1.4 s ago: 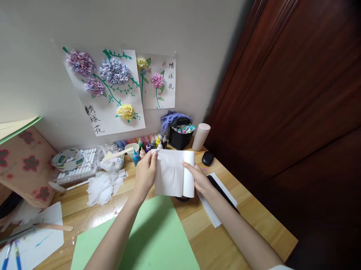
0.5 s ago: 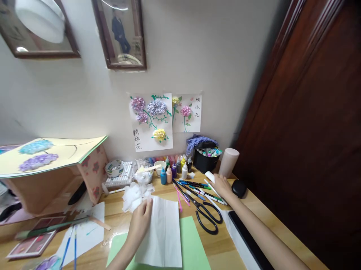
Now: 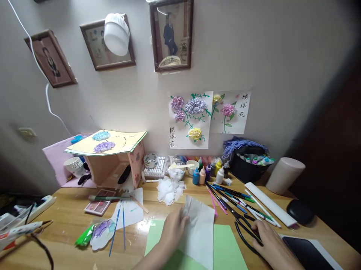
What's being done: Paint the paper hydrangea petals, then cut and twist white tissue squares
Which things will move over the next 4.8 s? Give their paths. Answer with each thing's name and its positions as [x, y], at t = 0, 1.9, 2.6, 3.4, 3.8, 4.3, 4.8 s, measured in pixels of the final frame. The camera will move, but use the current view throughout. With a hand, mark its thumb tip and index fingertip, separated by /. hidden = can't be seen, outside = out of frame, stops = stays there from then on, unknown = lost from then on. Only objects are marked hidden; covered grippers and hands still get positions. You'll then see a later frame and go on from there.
white tissue sheet: [197, 231] [231, 208] [230, 207] [235, 227] [236, 232] [232, 231] [235, 231]
large black scissors: [239, 220] [247, 212] [238, 217] [273, 210] [272, 213] stops
right hand: [254, 238]/[252, 233] [244, 237]/[237, 233] [239, 238]/[231, 235] [255, 216]/[266, 220] [251, 219]/[263, 221] [248, 221]/[257, 220] [255, 219]/[260, 221]

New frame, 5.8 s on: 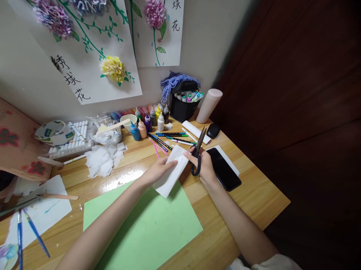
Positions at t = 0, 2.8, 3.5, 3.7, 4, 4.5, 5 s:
white tissue sheet: [171, 171] [138, 187] [148, 194] [149, 193] [150, 193] [153, 188] [153, 188]
large black scissors: [197, 151] [175, 172] stops
left hand: [179, 162]/[179, 165] [130, 173]/[135, 179] [143, 175]/[150, 179] [146, 177]/[151, 180] [153, 181]/[153, 178] [152, 178]/[155, 179] [152, 177]/[153, 179]
right hand: [185, 154]/[190, 152] [157, 178]/[156, 171] [152, 187]/[157, 184] [153, 185]/[160, 185] [154, 186]/[163, 183] [159, 177]/[168, 178] [154, 188]/[160, 173]

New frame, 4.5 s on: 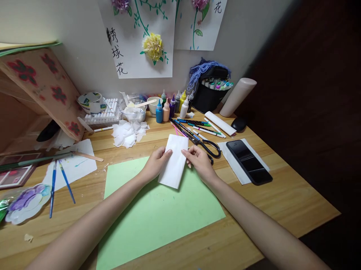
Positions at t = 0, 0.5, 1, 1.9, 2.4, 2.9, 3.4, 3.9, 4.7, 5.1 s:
white tissue sheet: [174, 161] [173, 162] [175, 164] [179, 159] [176, 153] [180, 153] [177, 148] [177, 146] [185, 149] [184, 150]
left hand: [175, 150]/[175, 155] [174, 151]/[173, 155] [176, 154]/[173, 161] [178, 156]/[175, 166] [174, 151]/[174, 161] [182, 159]/[182, 160] [178, 154]/[179, 155] [178, 155]/[177, 156] [187, 166]/[180, 153] [185, 165]/[178, 152]
right hand: [182, 151]/[189, 156] [176, 160]/[181, 150] [183, 149]/[183, 154] [182, 153]/[182, 151] [176, 159]/[175, 159] [178, 157]/[179, 156] [177, 158]/[177, 156] [176, 161]/[178, 163] [185, 149]/[187, 158] [197, 141]/[196, 147]

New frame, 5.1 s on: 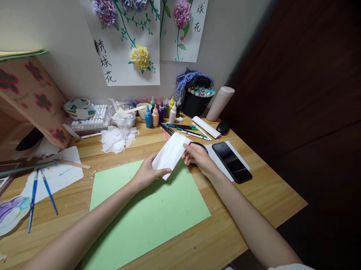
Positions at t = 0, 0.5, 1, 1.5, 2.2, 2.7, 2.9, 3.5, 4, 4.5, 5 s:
white tissue sheet: [171, 154] [172, 155] [173, 159] [176, 144] [168, 148] [171, 159] [171, 163] [170, 165] stops
left hand: [172, 169]/[166, 156] [172, 170]/[166, 157] [172, 176]/[170, 158] [159, 154]/[164, 160] [155, 150]/[158, 160] [161, 160]/[153, 146] [161, 164]/[156, 155] [162, 165]/[155, 158] [158, 161]/[154, 161] stops
right hand: [182, 145]/[183, 151] [176, 161]/[179, 165] [186, 145]/[185, 150] [187, 142]/[187, 140] [180, 147]/[181, 147] [181, 153]/[182, 143] [179, 158]/[179, 149] [178, 162]/[178, 158] stops

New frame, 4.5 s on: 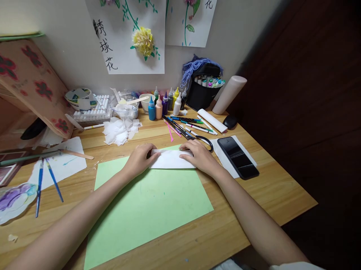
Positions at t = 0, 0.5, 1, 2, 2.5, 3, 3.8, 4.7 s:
white tissue sheet: [171, 159] [172, 159] [168, 158] [171, 157] [173, 160] [174, 160] [171, 161] [164, 158]
left hand: [159, 153]/[155, 156] [159, 154]/[155, 156] [160, 154]/[157, 153] [166, 167]/[164, 161] [162, 167]/[166, 157] [161, 168]/[167, 156] [149, 167]/[161, 151] [172, 152]/[179, 157]
right hand: [181, 156]/[180, 151] [183, 154]/[182, 151] [172, 170]/[166, 168] [173, 170]/[168, 173] [190, 172]/[189, 178] [194, 159]/[190, 159] [183, 159]/[183, 155] [175, 165]/[169, 166]

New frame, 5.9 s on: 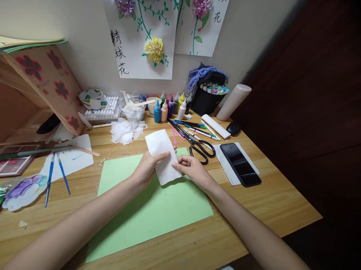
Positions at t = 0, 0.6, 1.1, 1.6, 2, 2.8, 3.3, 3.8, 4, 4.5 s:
white tissue sheet: [164, 157] [166, 149] [161, 126] [144, 122] [146, 125] [153, 129] [156, 130] [155, 130] [161, 136] [160, 133]
large black scissors: [196, 144] [196, 144] [194, 143] [183, 163] [181, 164] [186, 161] [187, 160] [202, 160] [209, 144] [190, 164]
left hand: [172, 152]/[173, 146] [174, 145]/[172, 147] [166, 122]/[164, 124] [149, 119]/[149, 121] [152, 121]/[152, 123] [157, 124]/[156, 124] [159, 126]/[158, 126] [154, 125]/[160, 125] [159, 130]/[165, 129] [154, 129]/[161, 129]
right hand: [172, 165]/[178, 168] [176, 159]/[180, 162] [197, 152]/[198, 147] [199, 152]/[176, 175] [197, 153]/[174, 177] [199, 148]/[181, 171] [201, 148]/[182, 169] [216, 146]/[196, 175] [212, 145]/[197, 151] [205, 149]/[182, 180]

